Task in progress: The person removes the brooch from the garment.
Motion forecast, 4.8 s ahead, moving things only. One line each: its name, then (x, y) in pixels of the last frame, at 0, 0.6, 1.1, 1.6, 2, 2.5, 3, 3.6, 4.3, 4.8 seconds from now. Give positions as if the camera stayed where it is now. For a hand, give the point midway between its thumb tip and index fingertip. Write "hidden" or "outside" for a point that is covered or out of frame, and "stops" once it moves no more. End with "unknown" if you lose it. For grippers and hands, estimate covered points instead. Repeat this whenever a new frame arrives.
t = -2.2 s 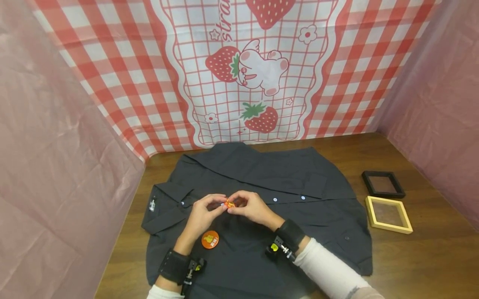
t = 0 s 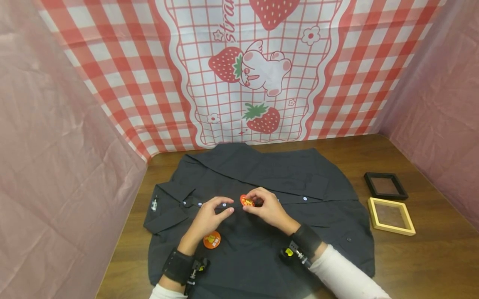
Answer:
round red-orange brooch with yellow design: (246, 201) (251, 199) (256, 195) (261, 194) (263, 195) (269, 193) (271, 191) (279, 190) (287, 188) (292, 186)
right hand: (249, 203) (252, 201) (258, 197) (261, 196) (264, 196) (270, 195) (272, 192) (278, 191) (287, 190) (293, 186)

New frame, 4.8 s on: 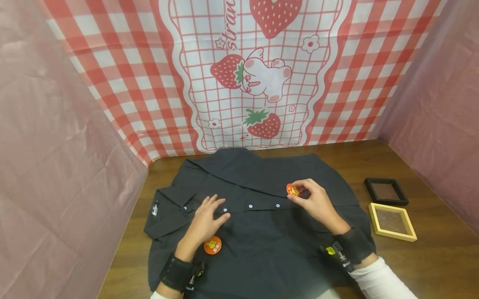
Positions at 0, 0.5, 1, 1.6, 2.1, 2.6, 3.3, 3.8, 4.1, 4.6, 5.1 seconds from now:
round red-orange brooch with yellow design: (293, 190) (300, 188) (308, 187) (318, 181) (327, 181) (334, 180) (348, 179) (358, 179) (364, 180) (370, 182) (378, 177)
right hand: (294, 191) (301, 190) (308, 189) (319, 182) (328, 182) (335, 181) (349, 180) (358, 179) (364, 180) (370, 183) (379, 177)

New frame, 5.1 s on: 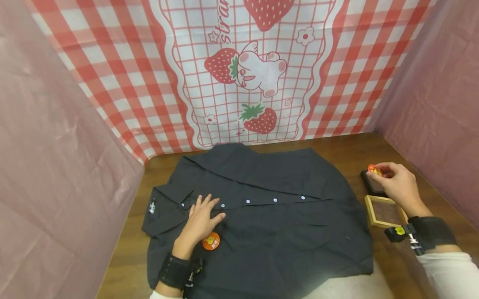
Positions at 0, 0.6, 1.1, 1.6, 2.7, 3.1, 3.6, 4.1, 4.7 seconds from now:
round red-orange brooch with yellow design: (374, 170) (380, 170) (382, 171) (381, 172) (374, 181) (373, 181) (377, 182) stops
right hand: (375, 170) (379, 169) (381, 169) (381, 171) (377, 180) (377, 181) (379, 181) stops

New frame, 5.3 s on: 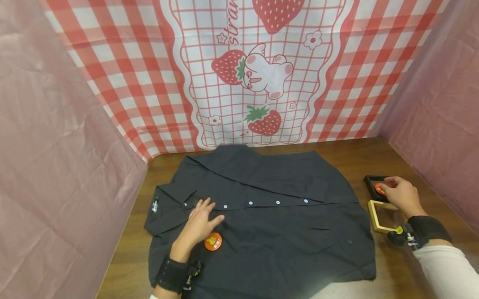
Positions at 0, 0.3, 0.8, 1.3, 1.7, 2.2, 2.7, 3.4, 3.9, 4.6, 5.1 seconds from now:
right hand: (385, 182) (388, 181) (384, 176) (380, 174) (374, 173) (367, 173) (360, 173) (349, 174) (345, 176) (336, 177) (329, 180)

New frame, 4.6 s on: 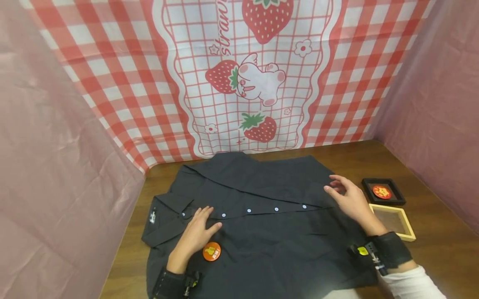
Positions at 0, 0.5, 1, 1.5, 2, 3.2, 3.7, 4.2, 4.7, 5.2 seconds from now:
right hand: (331, 181) (325, 184) (320, 185) (316, 189) (312, 193) (302, 202) (293, 203) (286, 207) (278, 211) (270, 217)

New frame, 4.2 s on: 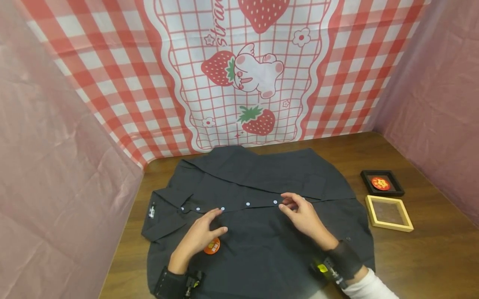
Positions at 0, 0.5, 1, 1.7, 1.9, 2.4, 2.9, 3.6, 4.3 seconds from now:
left hand: (229, 218) (227, 221) (226, 223) (224, 227) (220, 228) (219, 235) (218, 239) (216, 246) (217, 249)
right hand: (285, 200) (277, 205) (269, 211) (255, 217) (250, 219) (236, 229) (230, 235) (222, 244) (222, 250)

